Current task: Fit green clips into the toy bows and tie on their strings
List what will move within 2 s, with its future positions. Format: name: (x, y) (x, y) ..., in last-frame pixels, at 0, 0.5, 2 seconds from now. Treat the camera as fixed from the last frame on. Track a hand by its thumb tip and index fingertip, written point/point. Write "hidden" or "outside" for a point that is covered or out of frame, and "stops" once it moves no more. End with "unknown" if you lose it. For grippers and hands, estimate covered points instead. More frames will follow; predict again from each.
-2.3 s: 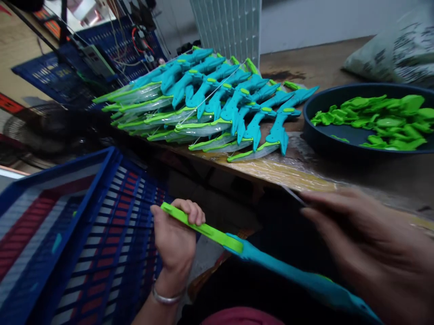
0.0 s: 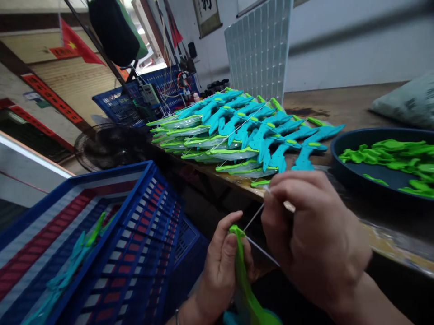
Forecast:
teal and green toy bow: hidden (248, 287) (244, 273)
white bow string: (254, 221) (241, 242) hidden
right hand: (259, 203)/(251, 207) (254, 240)/(245, 245) (258, 245)/(248, 244)

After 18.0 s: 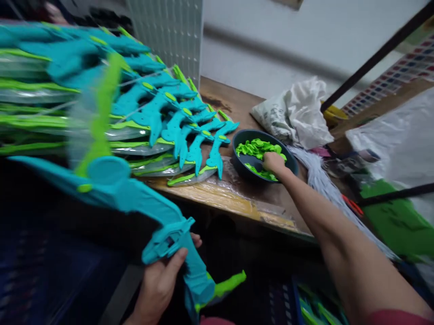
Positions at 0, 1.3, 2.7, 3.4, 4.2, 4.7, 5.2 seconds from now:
teal and green toy bow: (173, 235) (246, 278) (242, 288) (240, 293) (238, 294) (230, 264) (184, 263)
small green clip: hidden (251, 303) (239, 310) (238, 313) (232, 312) (226, 279) hidden
left hand: (183, 246)/(187, 235) (243, 300)/(237, 278) (239, 312)/(232, 285) (237, 314)/(229, 284) (236, 314)/(227, 287) (198, 269)/(210, 256) (174, 237)/(182, 252)
right hand: (257, 159)/(260, 157) (254, 311)/(259, 306) outside/(239, 287) outside/(235, 274) (237, 321)/(237, 287) (234, 288)/(226, 258) (264, 159)/(265, 158)

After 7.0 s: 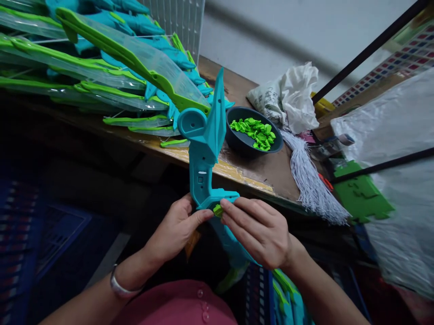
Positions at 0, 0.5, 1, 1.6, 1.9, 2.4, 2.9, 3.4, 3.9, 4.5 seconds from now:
teal and green toy bow: (210, 200) (210, 200) (205, 201) (203, 201) (204, 200) (196, 199) (169, 224) (181, 210) (199, 221) (226, 209)
small green clip: hidden hidden hidden hidden hidden hidden (177, 219) (185, 212) (202, 235) hidden
small green clip: (218, 209) (217, 209) (215, 209) (211, 208) (208, 207) (200, 206) hidden hidden hidden hidden
white bow string: hidden hidden hidden hidden hidden hidden hidden (244, 180) (213, 193) (242, 199)
left hand: (217, 208)/(220, 195) (220, 214)/(222, 198) (216, 210)/(216, 197) (211, 209)/(212, 200) (210, 208)/(210, 203) (192, 195)/(202, 197) (167, 211)/(176, 204) (186, 198)/(190, 196) (207, 222)/(207, 215) (223, 213)/(221, 211)
right hand: (229, 229)/(221, 220) (227, 232)/(217, 223) (214, 218)/(222, 184) (210, 210)/(216, 200) (209, 205)/(216, 202) (280, 169)/(281, 175) (297, 176)/(305, 182) (248, 193)/(245, 195) (217, 189)/(204, 191) (310, 199)/(309, 196)

